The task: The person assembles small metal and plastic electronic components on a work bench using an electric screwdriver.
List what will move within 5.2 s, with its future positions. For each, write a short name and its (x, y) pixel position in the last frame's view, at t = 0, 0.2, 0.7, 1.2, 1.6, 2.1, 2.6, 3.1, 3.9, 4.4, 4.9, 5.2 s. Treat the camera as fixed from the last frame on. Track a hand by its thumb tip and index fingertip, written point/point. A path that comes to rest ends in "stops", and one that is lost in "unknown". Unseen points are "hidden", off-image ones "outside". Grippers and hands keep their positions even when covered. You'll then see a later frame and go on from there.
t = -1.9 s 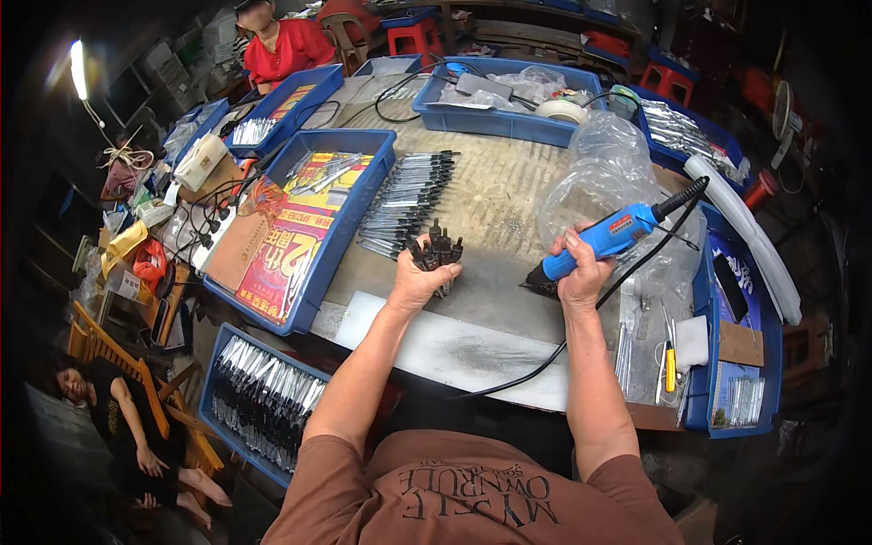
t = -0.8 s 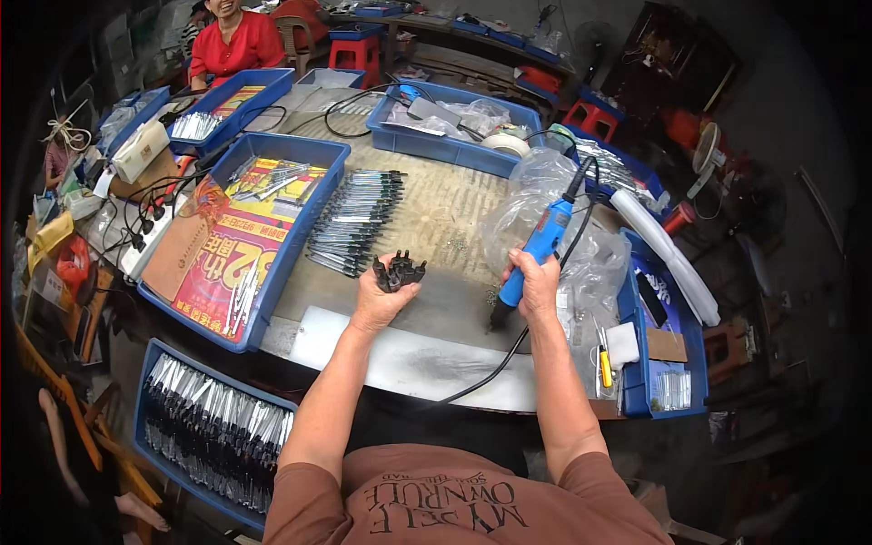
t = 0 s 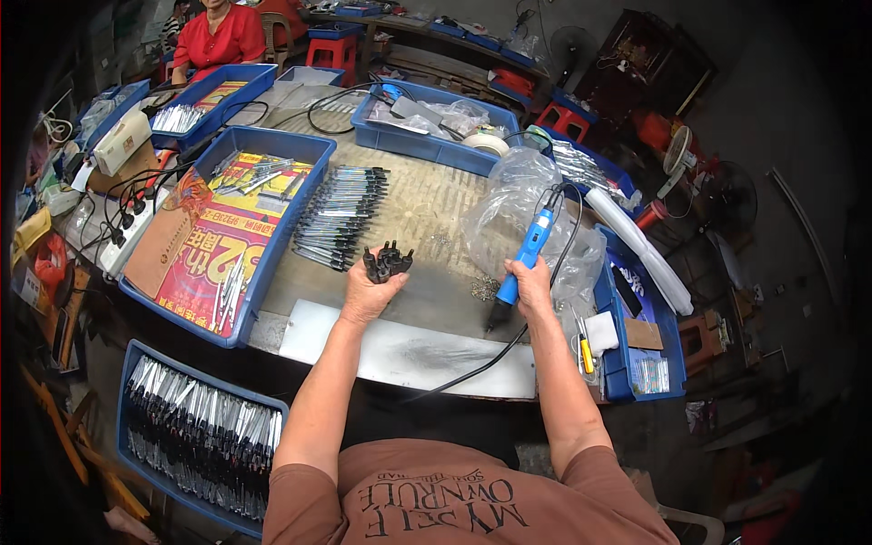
blue electric screwdriver: (527, 255) (534, 256) (523, 271) (507, 276) (501, 280) stops
bundle of metal rods with black plastic ends: (386, 264) (386, 264) (387, 264) (391, 264) (390, 263) (390, 265) (386, 273) (390, 273) (409, 248) (283, 332) (145, 439) (154, 452)
left hand: (406, 274)/(398, 252) (406, 275)/(398, 253) (407, 274)/(399, 253) (411, 276)/(401, 255) (410, 276)/(400, 255) (411, 272)/(404, 254) (413, 273)/(406, 261) (413, 271)/(409, 262) (416, 259)/(411, 246) (309, 337)/(295, 321) (159, 430)/(148, 419) (164, 447)/(153, 435)
right hand: (507, 260)/(518, 255) (515, 261)/(525, 258) (509, 270)/(516, 266) (500, 280)/(516, 267) (500, 279)/(522, 266) (415, 257)/(413, 226) (385, 255)/(380, 243) (385, 251)/(382, 242) (422, 217)/(411, 203) (460, 260)/(450, 243) (465, 267)/(453, 252) (470, 266)/(458, 251)

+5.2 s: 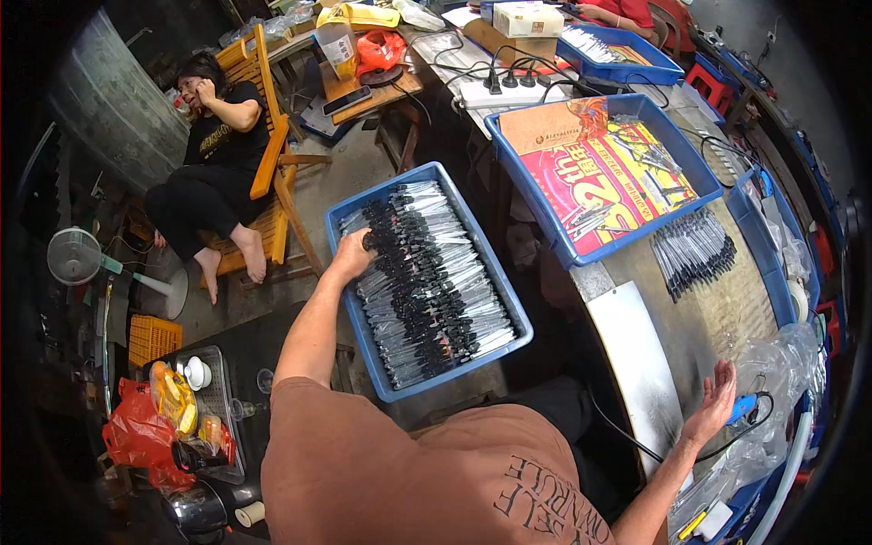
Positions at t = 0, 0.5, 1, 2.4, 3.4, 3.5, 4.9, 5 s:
left hand: (377, 248)/(378, 233) (379, 258)/(380, 241) (383, 254)/(375, 237) (377, 249)/(372, 234) (373, 241)/(367, 230) (370, 238)/(365, 228) (387, 233)/(382, 215) (407, 238)/(404, 220)

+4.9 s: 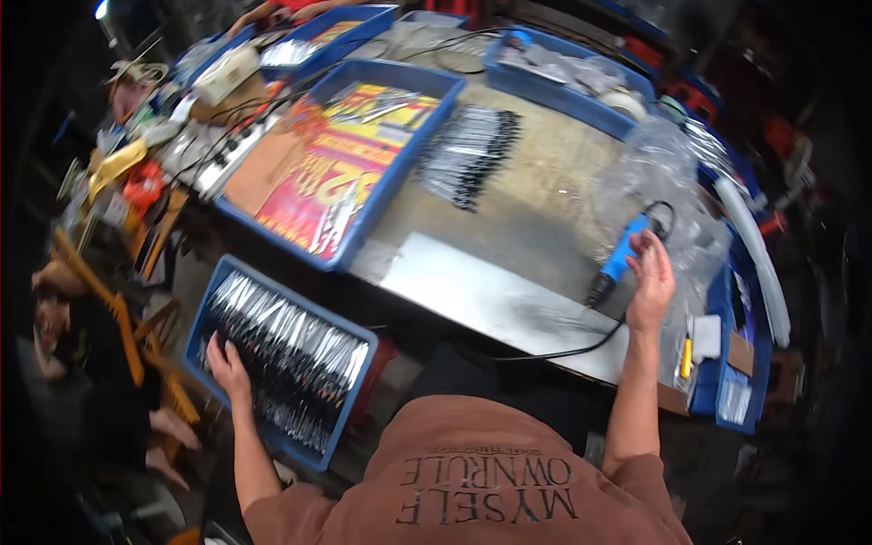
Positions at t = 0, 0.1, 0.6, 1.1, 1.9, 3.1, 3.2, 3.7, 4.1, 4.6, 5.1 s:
blue electric screwdriver: (620, 256) (620, 256) (632, 251) (636, 253) (690, 251) stops
left hand: (228, 343)/(216, 332) (241, 337)/(230, 324) (296, 336)/(283, 317) (311, 347)/(298, 327) (436, 338)/(442, 317) (554, 259)/(556, 224) (543, 249)/(543, 216) (553, 263)/(552, 228) (551, 259)/(550, 225) (558, 277)/(560, 241) (477, 228)/(479, 217)
right hand: (650, 249)/(646, 231) (656, 251)/(657, 234) (611, 256)/(634, 239) (613, 262)/(648, 242) (666, 247)/(671, 227) (660, 248)/(657, 234) stops

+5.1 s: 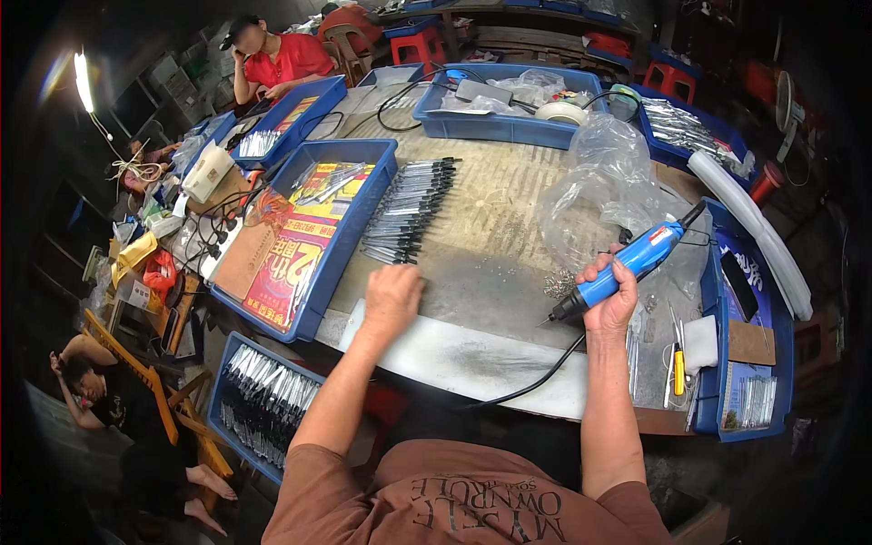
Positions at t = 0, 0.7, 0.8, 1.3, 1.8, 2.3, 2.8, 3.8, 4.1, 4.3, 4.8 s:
blue electric screwdriver: (628, 264) (627, 266) (627, 265) (627, 265) (625, 265) (624, 265) (625, 265) (625, 266) (625, 267) (626, 265) (604, 237)
metal rod with black plastic end: (390, 260) (393, 268) (397, 275) (412, 281) (451, 272) (456, 279) (456, 281) (465, 266) stops
left hand: (421, 285)/(420, 273) (395, 274)/(394, 265) (398, 280)/(398, 272) (413, 287)/(410, 279) (450, 275)/(446, 269) (453, 282)/(450, 278) (455, 286)/(451, 279) (465, 272)/(459, 266) (467, 272)/(460, 268) stops

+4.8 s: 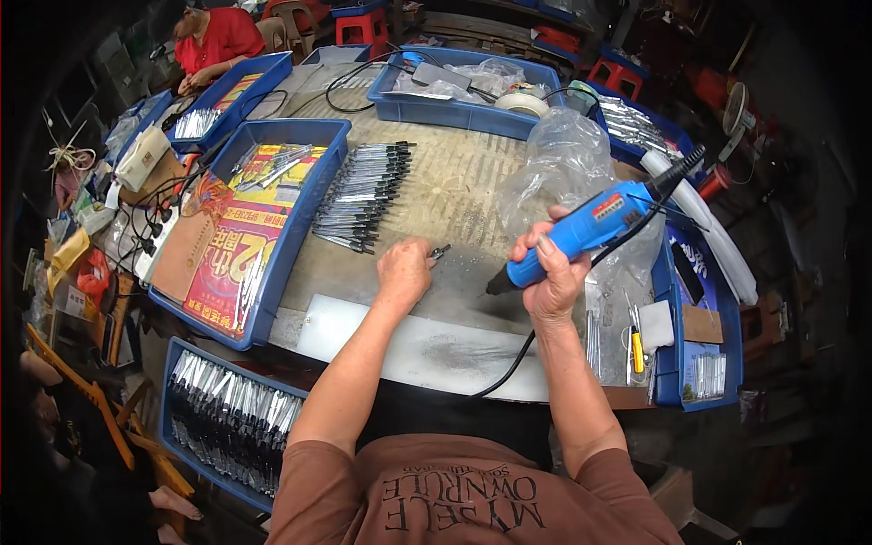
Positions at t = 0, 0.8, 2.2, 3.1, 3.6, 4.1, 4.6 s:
blue electric screwdriver: (583, 230) (495, 182) (475, 181) (542, 204) (536, 207) stops
metal rod with black plastic end: (431, 255) (437, 259) (439, 260) (448, 268) (444, 266) stops
left hand: (432, 262)/(424, 258) (437, 263)/(432, 260) (430, 265)/(432, 263) (439, 273)/(438, 274) (436, 272)/(435, 270) stops
right hand: (543, 238)/(553, 210) (451, 197)/(467, 173) (434, 207)/(448, 186) (491, 210)/(509, 188) stops

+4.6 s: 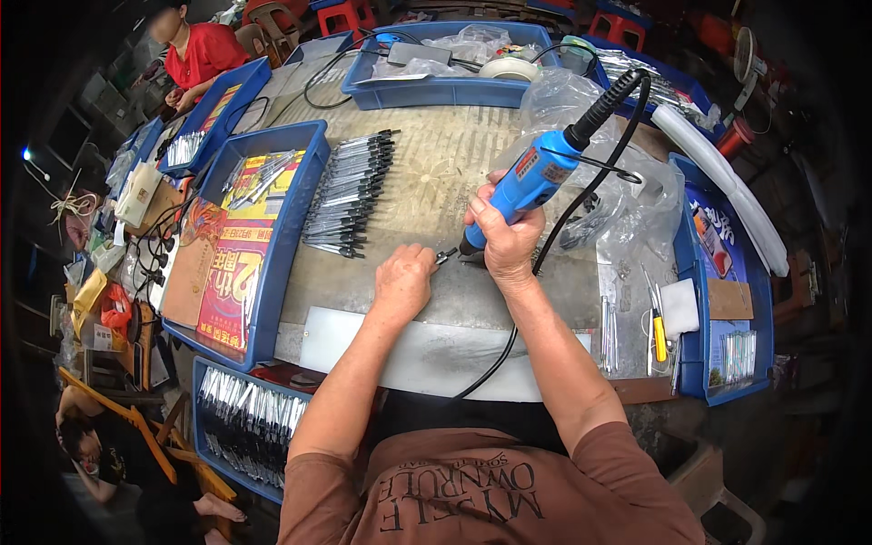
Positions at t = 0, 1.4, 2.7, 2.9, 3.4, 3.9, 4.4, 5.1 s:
blue electric screwdriver: (525, 185) (485, 177) (515, 206) (516, 206) (568, 191) stops
metal rod with black plastic end: (436, 260) (424, 264) (429, 279) (427, 283) (407, 312) hidden hidden (417, 311)
left hand: (435, 267)/(428, 265) (437, 267)/(434, 266) (432, 286)/(436, 283) (428, 291)/(430, 288) (411, 309)/(415, 304) (452, 270)/(472, 250) (441, 280)/(471, 261) (432, 285)/(457, 267)
right hand: (475, 202)/(494, 176) (439, 200)/(457, 172) (460, 222)/(480, 195) (458, 227)/(477, 197) (519, 188)/(536, 172) stops

